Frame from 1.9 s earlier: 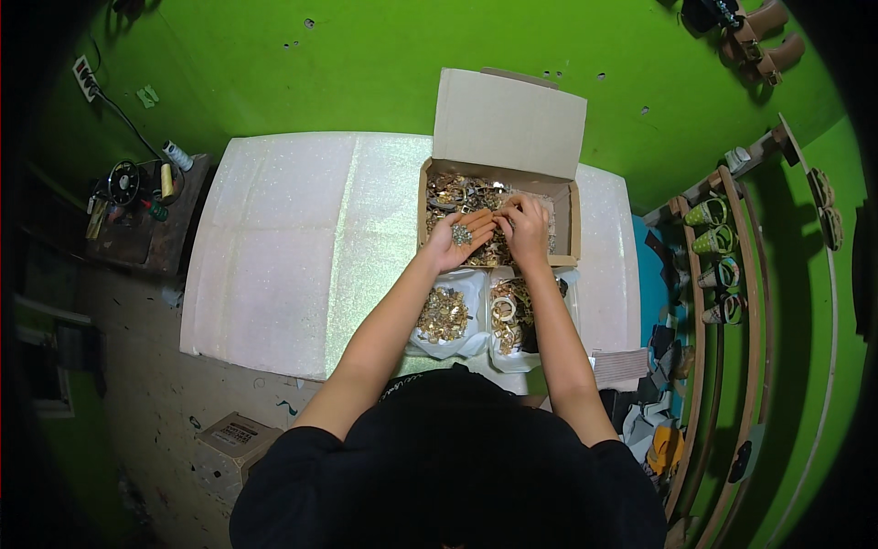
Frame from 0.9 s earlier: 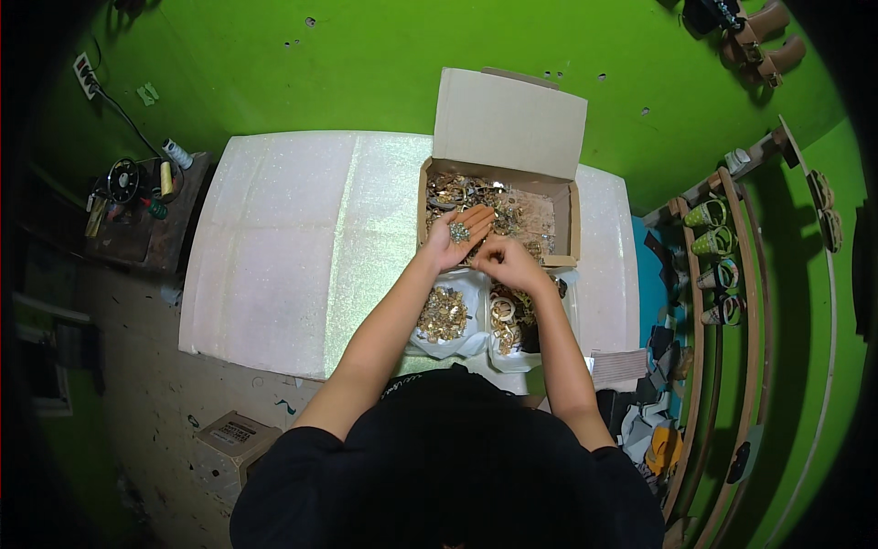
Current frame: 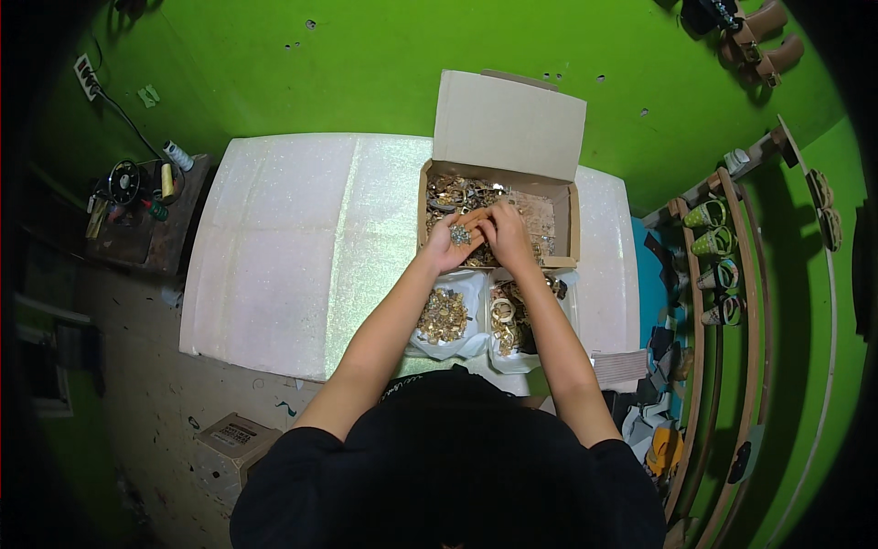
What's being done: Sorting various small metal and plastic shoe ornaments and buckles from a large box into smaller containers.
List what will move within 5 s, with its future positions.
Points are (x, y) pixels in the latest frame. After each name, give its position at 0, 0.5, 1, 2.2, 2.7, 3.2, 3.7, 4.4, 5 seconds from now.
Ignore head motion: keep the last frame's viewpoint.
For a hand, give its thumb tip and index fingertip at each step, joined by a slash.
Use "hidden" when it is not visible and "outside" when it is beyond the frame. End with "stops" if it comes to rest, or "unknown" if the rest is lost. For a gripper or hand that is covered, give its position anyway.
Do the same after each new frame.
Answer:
right hand: (481, 224)/(488, 215) (493, 222)/(499, 215) (499, 220)/(502, 215) (498, 221)/(503, 216) (501, 221)/(506, 217) (485, 260)/(484, 254) (470, 241)/(476, 232) (470, 237)/(472, 231) (494, 219)/(497, 213)

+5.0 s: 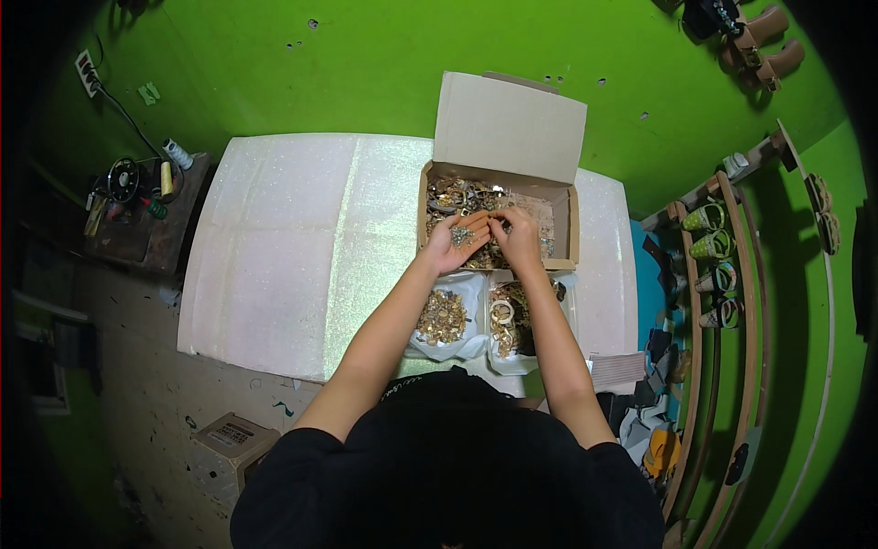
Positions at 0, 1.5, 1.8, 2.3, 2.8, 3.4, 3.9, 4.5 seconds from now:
right hand: (495, 221)/(497, 215) (481, 268)/(482, 265) (479, 238)/(475, 229) (472, 227)/(475, 223) (489, 218)/(496, 215) (484, 269)/(487, 267) (491, 240)/(491, 234) (466, 235)/(466, 229)

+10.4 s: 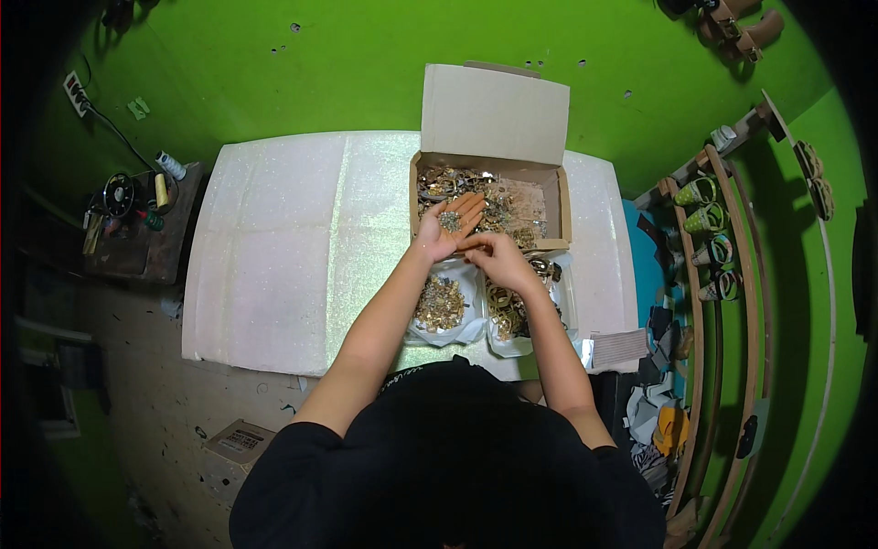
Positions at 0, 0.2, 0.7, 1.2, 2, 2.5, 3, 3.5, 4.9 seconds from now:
right hand: (472, 255)/(464, 249) (461, 228)/(457, 217) (450, 225)/(448, 209) (451, 212)/(446, 200) (479, 211)/(473, 203) (471, 269)/(465, 265) (470, 283)/(453, 276) (470, 244)/(465, 239) (462, 239)/(459, 239)

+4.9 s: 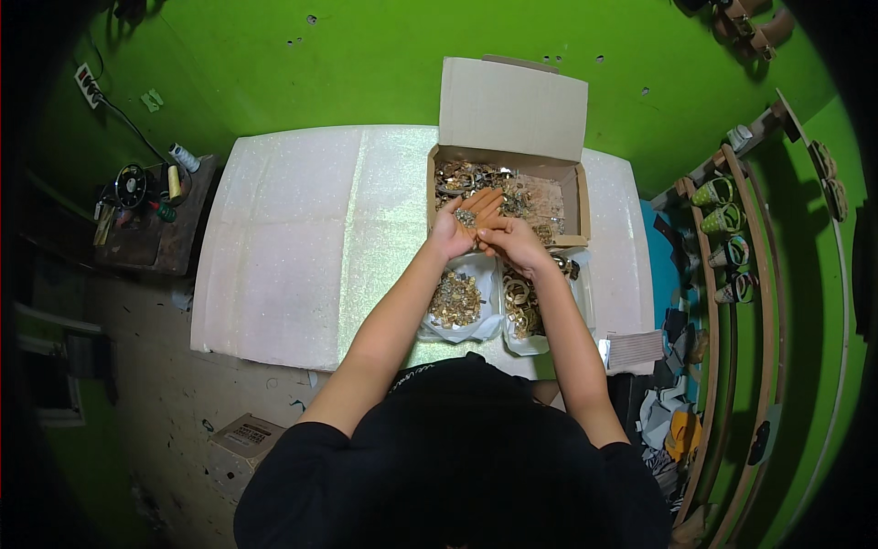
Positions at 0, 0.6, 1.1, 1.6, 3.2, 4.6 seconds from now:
right hand: (480, 232)/(477, 233) (485, 267)/(475, 268) (479, 224)/(479, 210) (470, 214)/(471, 208) (481, 279)/(477, 279) (463, 217)/(460, 207)

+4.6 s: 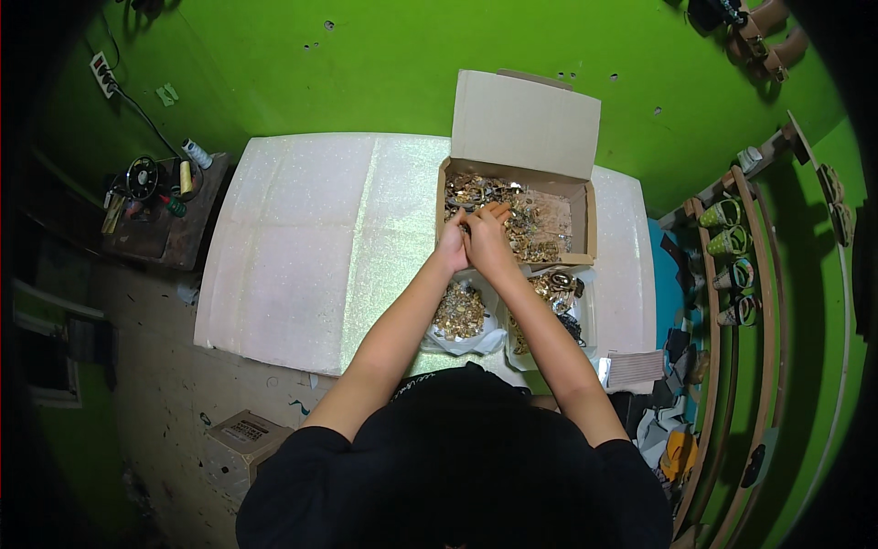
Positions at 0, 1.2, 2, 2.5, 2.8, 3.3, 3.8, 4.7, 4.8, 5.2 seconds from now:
right hand: (472, 231)/(470, 221) (498, 236)/(493, 229) (485, 294)/(482, 291) (494, 232)/(492, 220) (487, 231)/(488, 223) (492, 226)/(496, 221) (483, 269)/(482, 276) (485, 243)/(484, 233) (481, 236)/(479, 228) (482, 233)/(483, 223)

